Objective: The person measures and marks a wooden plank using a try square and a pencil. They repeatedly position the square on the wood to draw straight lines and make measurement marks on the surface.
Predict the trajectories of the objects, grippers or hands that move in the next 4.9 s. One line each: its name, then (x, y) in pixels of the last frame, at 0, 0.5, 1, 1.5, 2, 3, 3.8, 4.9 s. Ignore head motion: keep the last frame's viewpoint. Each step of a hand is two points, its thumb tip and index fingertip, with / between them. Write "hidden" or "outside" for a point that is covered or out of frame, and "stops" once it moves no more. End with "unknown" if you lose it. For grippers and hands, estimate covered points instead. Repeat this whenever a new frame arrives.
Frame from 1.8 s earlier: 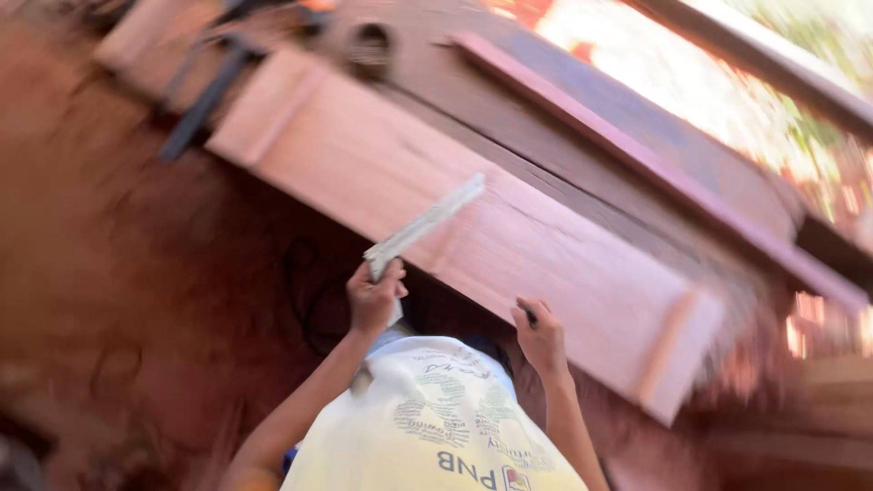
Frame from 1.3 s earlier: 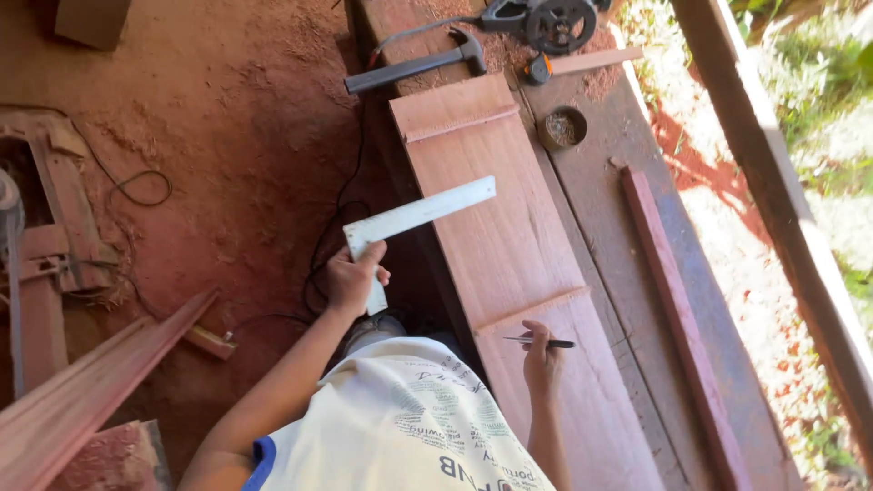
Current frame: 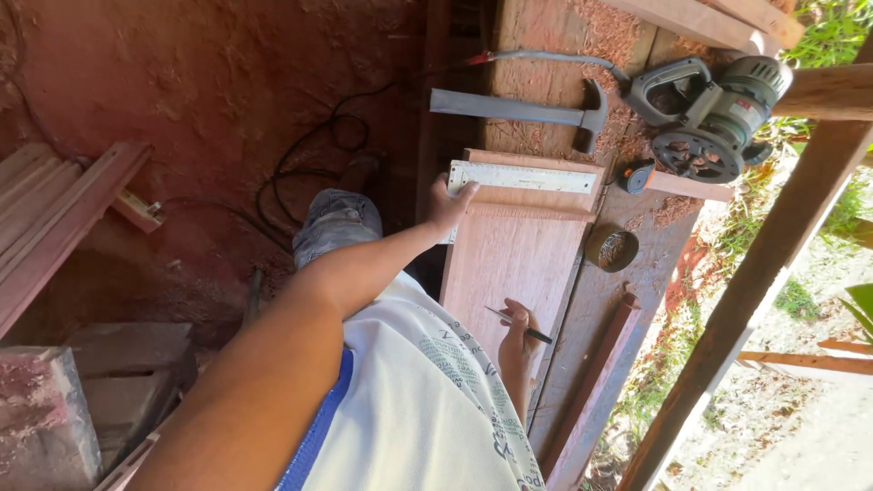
metal try square: (507, 177) (510, 176) (509, 175) (508, 175) (489, 171) (501, 171) (481, 171) (505, 171)
black and silver marking pencil: (520, 325) (533, 298) (542, 271) (556, 211) (531, 160) (546, 158) (520, 160) (629, 170)
right hand: (523, 313)/(508, 305) (532, 283)/(518, 277) (537, 256)/(524, 252) (540, 197)/(540, 195) (504, 154)/(500, 149) (514, 154)/(512, 155) (497, 154)/(495, 152) (606, 161)/(605, 163)

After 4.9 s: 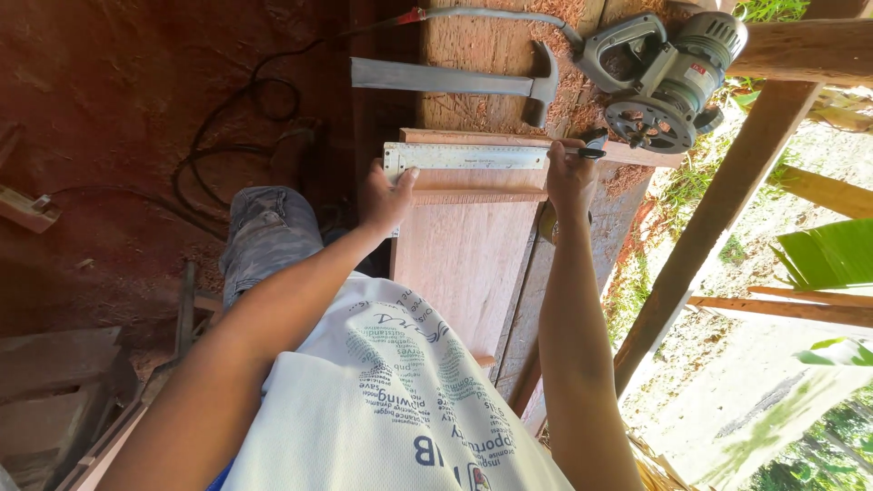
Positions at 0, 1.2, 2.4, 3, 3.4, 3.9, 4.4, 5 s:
metal try square: (450, 157) (503, 235) (532, 244) (569, 184) (566, 175) (518, 162) stops
black and silver marking pencil: (581, 151) (524, 306) (552, 303) (578, 247) (606, 229) (577, 212) (565, 211) (558, 218)
left hand: (414, 170)/(402, 169) (503, 328)/(515, 281) (440, 193)/(420, 183) (439, 199)/(421, 190) (439, 200)/(422, 191) (438, 199)/(413, 167) (491, 229)/(506, 177) (486, 222)/(500, 173)
right hand: (557, 142)/(556, 143) (508, 298)/(525, 287) (544, 287)/(565, 288) (572, 228)/(589, 236) (589, 217)/(614, 215) (560, 201)/(574, 190) (554, 203)/(567, 190) (548, 202)/(565, 196)

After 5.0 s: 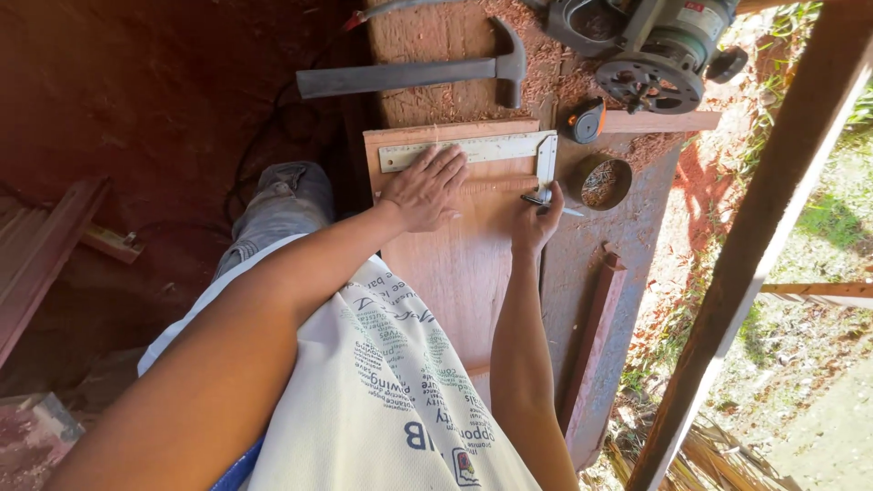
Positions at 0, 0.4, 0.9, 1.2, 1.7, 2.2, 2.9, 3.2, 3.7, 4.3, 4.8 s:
black and silver marking pencil: (550, 205) (549, 203) (549, 202) (550, 201) (550, 205) (550, 205) (566, 236) (554, 218) stops
right hand: (535, 189)/(555, 180) (536, 189)/(555, 176) (535, 189)/(555, 175) (536, 189)/(557, 175) (535, 192)/(552, 182) (533, 191)/(552, 180) (557, 215)/(557, 218) (541, 202)/(559, 195) (532, 200)/(552, 195) stops

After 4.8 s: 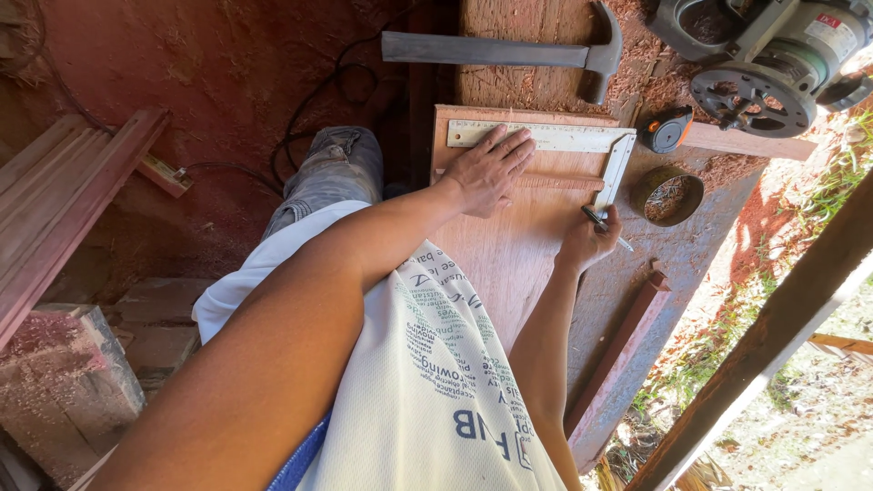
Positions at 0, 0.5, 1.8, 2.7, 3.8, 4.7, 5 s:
metal try square: (559, 138) (555, 136) (557, 138) (558, 139) (590, 151) (544, 392) (435, 430)
black and silver marking pencil: (606, 228) (604, 226) (679, 130) (667, 134) (644, 254) (416, 448) (371, 481)
left hand: (507, 203)/(528, 150) (505, 203)/(529, 150) (506, 206)/(529, 154) (509, 205)/(530, 155) (493, 225)/(503, 205) (453, 405)/(484, 397) (410, 439)/(435, 441)
right hand: (591, 207)/(613, 202) (591, 209)/(611, 204) (651, 123)/(648, 130) (631, 122)/(623, 133) (641, 230)/(653, 232) (444, 425)/(446, 437) (388, 473)/(396, 465)

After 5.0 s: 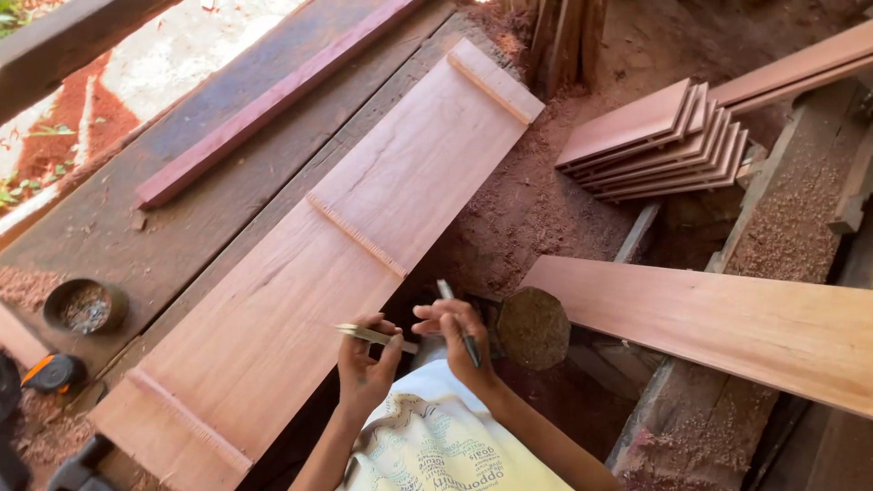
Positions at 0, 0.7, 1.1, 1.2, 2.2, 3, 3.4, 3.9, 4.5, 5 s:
metal try square: (368, 334) (507, 217) (488, 175) (489, 176) (484, 55) (486, 60) stops
black and silver marking pencil: (460, 325) (580, 189) (563, 194) (561, 198) (541, 85) (548, 93) stops
left hand: (396, 340)/(381, 317) (487, 244)/(497, 245) (446, 192)/(430, 195) (444, 186)/(427, 186) (439, 54)/(426, 47) (474, 60)/(437, 48) stops
right hand: (439, 324)/(433, 316) (546, 207)/(563, 178) (535, 207)/(549, 191) (532, 209)/(546, 191) (532, 97)/(528, 80) (536, 105)/(535, 89) stops

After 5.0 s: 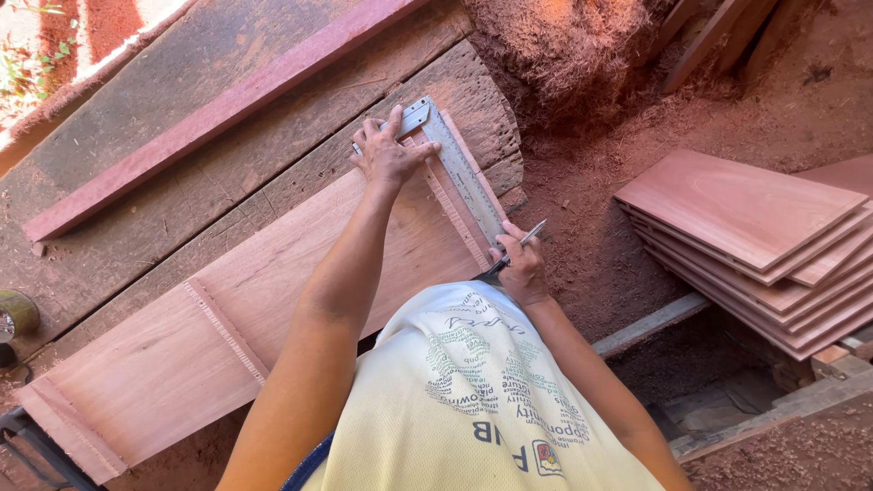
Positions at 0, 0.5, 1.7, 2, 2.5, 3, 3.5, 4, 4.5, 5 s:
black and silver marking pencil: (518, 247) (519, 248) (520, 248) (519, 249) (538, 256) (529, 257) (526, 255) (530, 252) (512, 136) (477, 135)
left hand: (441, 153)/(400, 109) (440, 153)/(401, 113) (440, 155)/(399, 115) (439, 156)/(401, 115) (440, 158)/(401, 114) (440, 158)/(402, 114) (440, 156)/(417, 124) (467, 208)/(432, 135) stops
right hand: (494, 251)/(500, 236) (495, 251)/(500, 238) (495, 253)/(499, 235) (496, 252)/(502, 236) (512, 248)/(525, 238) (511, 244)/(519, 241) (510, 243)/(518, 241) (512, 240)/(520, 238) (499, 129)/(494, 132) (464, 128)/(462, 128)

